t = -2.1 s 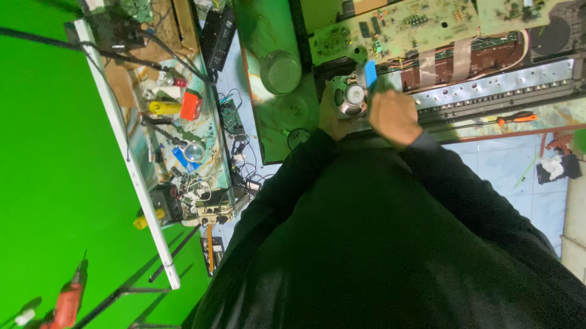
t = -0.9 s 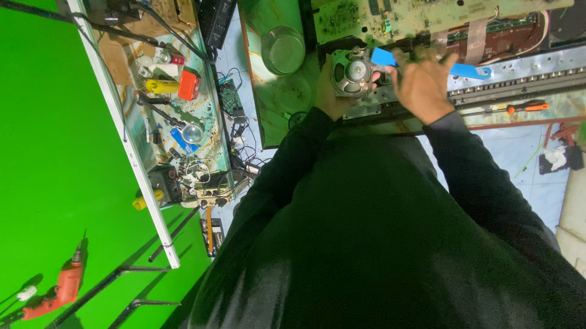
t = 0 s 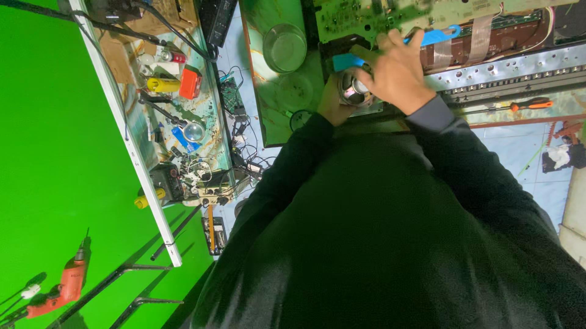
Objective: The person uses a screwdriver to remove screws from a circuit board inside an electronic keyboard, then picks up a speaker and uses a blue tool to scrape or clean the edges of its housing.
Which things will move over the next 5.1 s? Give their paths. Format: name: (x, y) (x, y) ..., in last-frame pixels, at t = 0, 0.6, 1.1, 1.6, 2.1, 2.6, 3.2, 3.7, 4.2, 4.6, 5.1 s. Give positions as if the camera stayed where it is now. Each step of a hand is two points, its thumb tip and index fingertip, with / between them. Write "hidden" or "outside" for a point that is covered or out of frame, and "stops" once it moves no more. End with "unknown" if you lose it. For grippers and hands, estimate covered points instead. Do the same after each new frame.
small metal-framed speaker: (354, 87) (346, 85) (342, 84) (341, 74) (344, 77) (345, 78) (343, 80) (345, 82) (347, 88) (352, 93) (342, 75)
blue cleaning brush: (396, 48) (381, 55) (381, 53) (371, 61) (399, 79) (407, 79) (394, 88) (403, 81) (400, 70) (382, 66) (381, 84)
left hand: (335, 65)/(362, 67) (347, 88)/(352, 79) (360, 109)/(353, 80) (322, 81)/(344, 80) (324, 78)/(345, 74) (321, 68)/(346, 61) (317, 68)/(345, 66) (318, 71)/(346, 70) (322, 68)/(357, 71) (334, 77)/(355, 79) (344, 90)/(351, 81)
right hand: (357, 71)/(380, 68) (353, 85)/(354, 71) (350, 86)/(349, 71) (348, 95)/(349, 80) (361, 100)/(388, 81) (371, 79)/(401, 89) (362, 82)/(395, 96) (362, 79)/(397, 95) (364, 72)/(401, 85) (350, 70)/(379, 81) (348, 96)/(380, 98)

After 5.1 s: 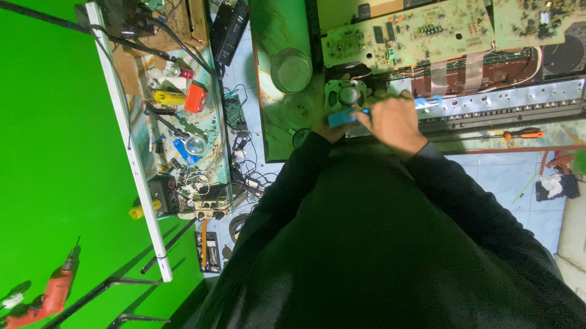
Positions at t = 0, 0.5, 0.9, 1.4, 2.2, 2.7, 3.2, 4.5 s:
small metal-framed speaker: (345, 97) (348, 103) (345, 103) (350, 107) (350, 102) (351, 100) (356, 103) (362, 86)
blue cleaning brush: (385, 109) (399, 107) (422, 94) (405, 111) (402, 103) (390, 111) (389, 114) (379, 110)
left hand: (347, 112)/(353, 103) (324, 95)/(351, 93) (324, 88)/(352, 84) (331, 88)/(357, 82) (327, 94)/(344, 94) (328, 95)/(338, 98) (347, 99)/(336, 96) (365, 97)/(350, 72)
right hand: (353, 118)/(383, 122) (366, 119)/(385, 108) (390, 96)/(421, 104) (383, 104)/(401, 119) (382, 98)/(389, 100) (379, 107)/(390, 100) (375, 112)/(375, 115) (383, 123)/(385, 107)

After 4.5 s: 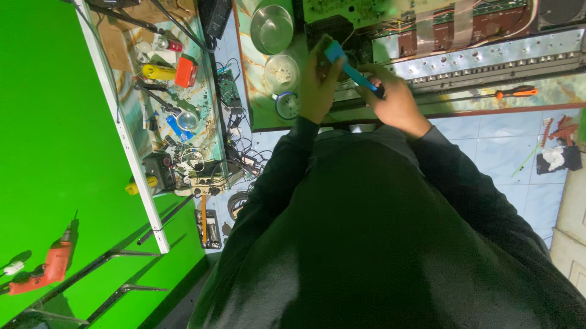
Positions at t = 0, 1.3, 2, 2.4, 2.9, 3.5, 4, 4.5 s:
blue cleaning brush: (363, 80) outside outside outside (585, 12) stops
left hand: (343, 64)/(327, 38) outside outside outside outside (446, 131)/(442, 131) (354, 160)/(355, 164) (315, 123)/(313, 124)
right hand: (361, 90)/(362, 73) outside outside outside outside (492, 101)/(482, 101) (400, 130)/(396, 130) (351, 86)/(359, 94)

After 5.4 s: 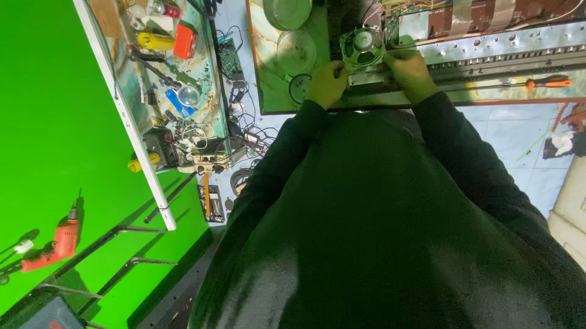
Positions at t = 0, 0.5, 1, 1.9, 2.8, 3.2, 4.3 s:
small metal-framed speaker: (363, 47) (360, 47) (363, 52) (369, 60) (371, 65) (372, 65) (378, 60)
left hand: (346, 70)/(345, 69) (337, 67)/(339, 75) (341, 55)/(348, 53) (349, 53)/(356, 53) (353, 60)/(357, 60) (352, 62)/(353, 61) (362, 58)/(358, 57)
right hand: (384, 57)/(381, 60) (379, 58)/(375, 61) (386, 70)/(381, 71) (379, 30)/(382, 30) (384, 35)/(385, 30) (389, 37)/(390, 28) (387, 39)/(393, 32)

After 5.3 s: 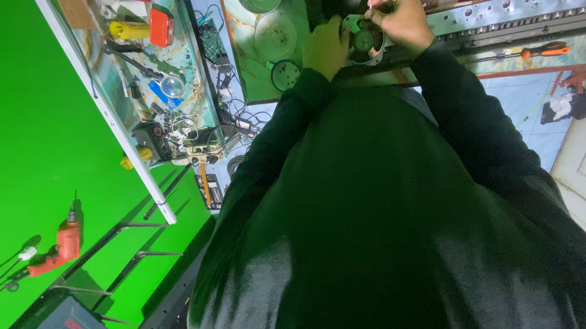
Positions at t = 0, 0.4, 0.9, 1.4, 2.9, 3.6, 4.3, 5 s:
left hand: (347, 27)/(341, 26) (360, 24)/(359, 20) (361, 23)/(361, 19) (361, 22)/(361, 18) (361, 23)/(360, 21) (363, 23)/(362, 19) (364, 24)/(360, 18) (364, 26)/(361, 23)
right hand: (370, 17)/(375, 7) (376, 21)/(380, 15) (375, 20)/(378, 15) (375, 19)/(377, 12) (386, 30)/(385, 26) (381, 24)/(378, 18) (387, 29)/(383, 25) (376, 23)/(378, 24)

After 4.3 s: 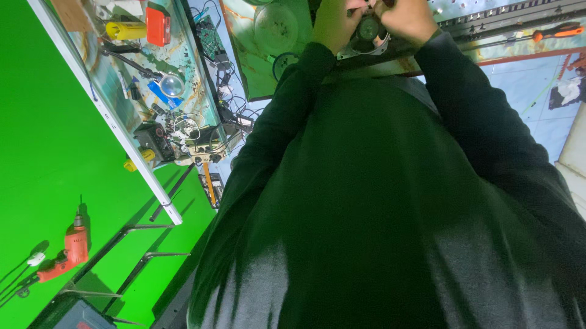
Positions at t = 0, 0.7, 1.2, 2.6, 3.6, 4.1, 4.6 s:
right hand: (388, 12)/(384, 8) (377, 5)/(378, 7) (381, 12)/(379, 11) stops

